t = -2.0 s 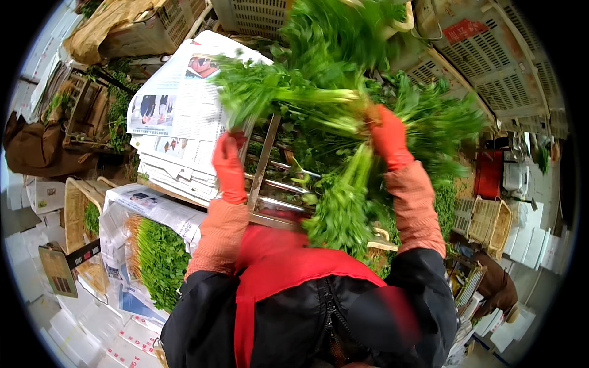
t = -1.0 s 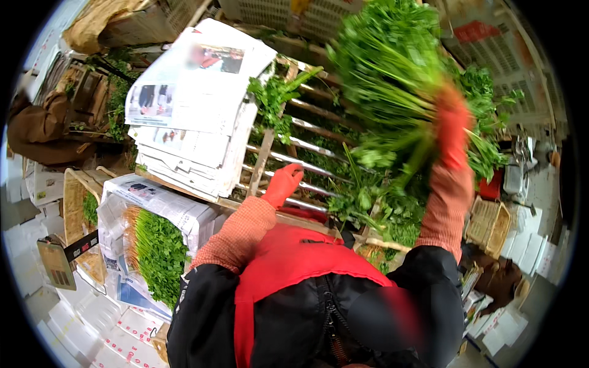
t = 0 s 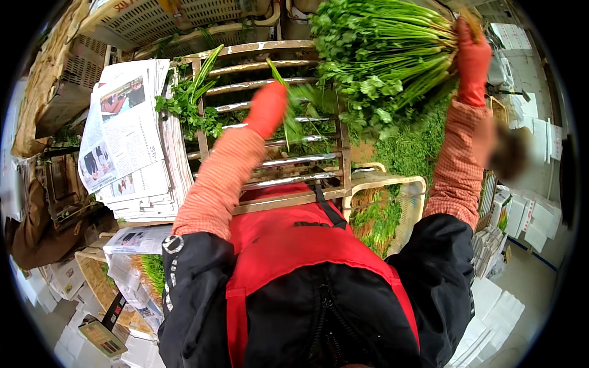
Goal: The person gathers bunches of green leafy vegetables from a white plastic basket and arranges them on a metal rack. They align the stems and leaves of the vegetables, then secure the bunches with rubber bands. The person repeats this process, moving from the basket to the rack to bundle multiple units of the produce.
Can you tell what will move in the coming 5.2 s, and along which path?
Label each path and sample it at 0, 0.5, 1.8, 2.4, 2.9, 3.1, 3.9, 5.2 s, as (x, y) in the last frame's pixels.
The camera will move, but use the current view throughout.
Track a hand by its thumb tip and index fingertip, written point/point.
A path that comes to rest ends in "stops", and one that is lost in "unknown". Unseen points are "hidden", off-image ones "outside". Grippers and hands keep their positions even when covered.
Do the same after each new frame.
large bunch of leafy greens with roots: (391, 55) (325, 66) (312, 71) (308, 80) (339, 63) (355, 54) (327, 89) (326, 88)
single leafy stalk: (293, 103) (203, 53) stops
left hand: (282, 98)/(281, 97) (194, 106)/(190, 98) (316, 74)/(312, 64) (251, 38)/(266, 43) (299, 154)/(296, 149) (307, 146)/(304, 138) (329, 89)/(327, 83) (205, 109)/(181, 102)
right hand: (459, 21)/(459, 20) (358, 11)/(362, 7) (340, 25)/(342, 23) (327, 30)/(330, 28) (391, 11)/(391, 13) (417, 9)/(416, 11) (359, 35)/(355, 41) (369, 36)/(366, 36)

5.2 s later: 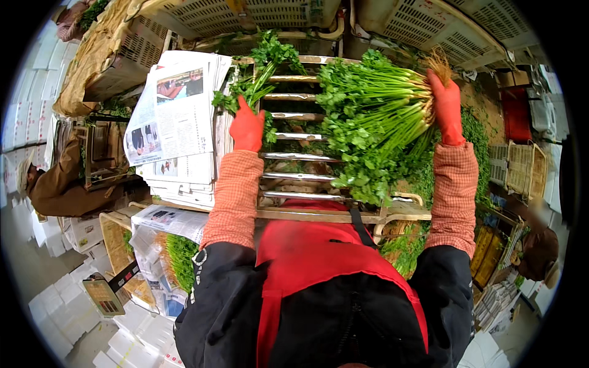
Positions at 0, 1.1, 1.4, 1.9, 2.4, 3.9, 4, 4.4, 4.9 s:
large bunch of leafy greens with roots: (382, 115) (410, 135) (336, 181) (328, 161) (324, 156) (316, 151) (316, 151) (315, 151) (323, 155)
small clump of loose leafy sprigs: (245, 97) (270, 53) stops
left hand: (263, 112)/(240, 100) (379, 80)/(371, 44) (315, 120)/(327, 139) (308, 143)/(301, 133) (295, 140)/(280, 122) (366, 193)/(370, 173) (370, 194)/(376, 175) (368, 194)/(370, 174) (367, 192)/(370, 171)
right hand: (429, 70)/(426, 69) (461, 93)/(451, 87) (343, 108)/(341, 117) (365, 128)/(371, 114) (355, 153)/(368, 143) (344, 113)/(341, 100) (333, 141)/(329, 130) (333, 106)/(333, 100) (390, 86)/(389, 96)

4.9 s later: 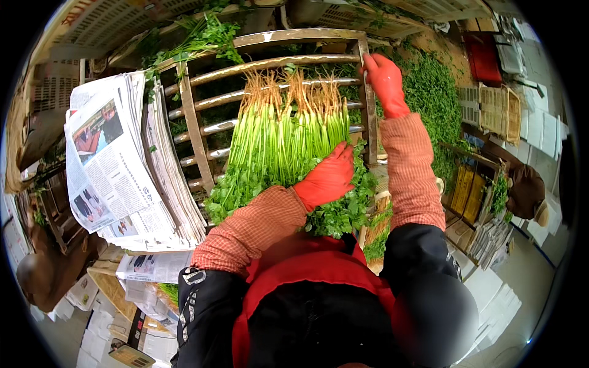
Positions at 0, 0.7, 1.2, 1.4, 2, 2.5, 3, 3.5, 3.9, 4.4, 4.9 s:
leafy stalk without roots: hidden hidden hidden hidden hidden (355, 156) hidden hidden hidden (348, 199) (405, 212)
left hand: (349, 186)/(349, 162) (328, 186)/(333, 166) (320, 177)/(328, 155) (320, 171)/(328, 153) (324, 170)/(334, 157) (318, 193)/(319, 185) (328, 190)/(331, 182) (339, 183)/(344, 167) (339, 181)/(345, 168) (365, 160)/(368, 157) (359, 157)/(359, 159)
right hand: (363, 57)/(362, 68) (337, 118)/(346, 98) (321, 111)/(332, 95) (343, 113)/(342, 100) (347, 140)/(343, 119) (349, 169)/(347, 162) (348, 168)/(351, 166) (353, 150)/(354, 137) (340, 145)/(347, 133) (350, 193)/(353, 188) (426, 238)/(434, 240)

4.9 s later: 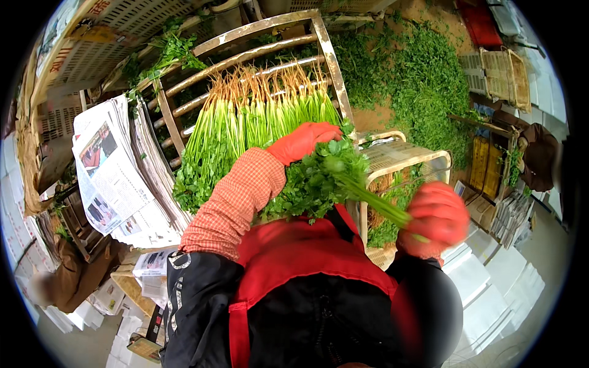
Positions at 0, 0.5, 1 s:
leafy stalk without roots: (361, 186) (500, 17) hidden
left hand: (334, 135)/(339, 138) (339, 150)/(342, 142) (339, 160)/(343, 144)
right hand: (393, 216)/(403, 217) (462, 90)/(458, 86) (326, 82)/(326, 81)

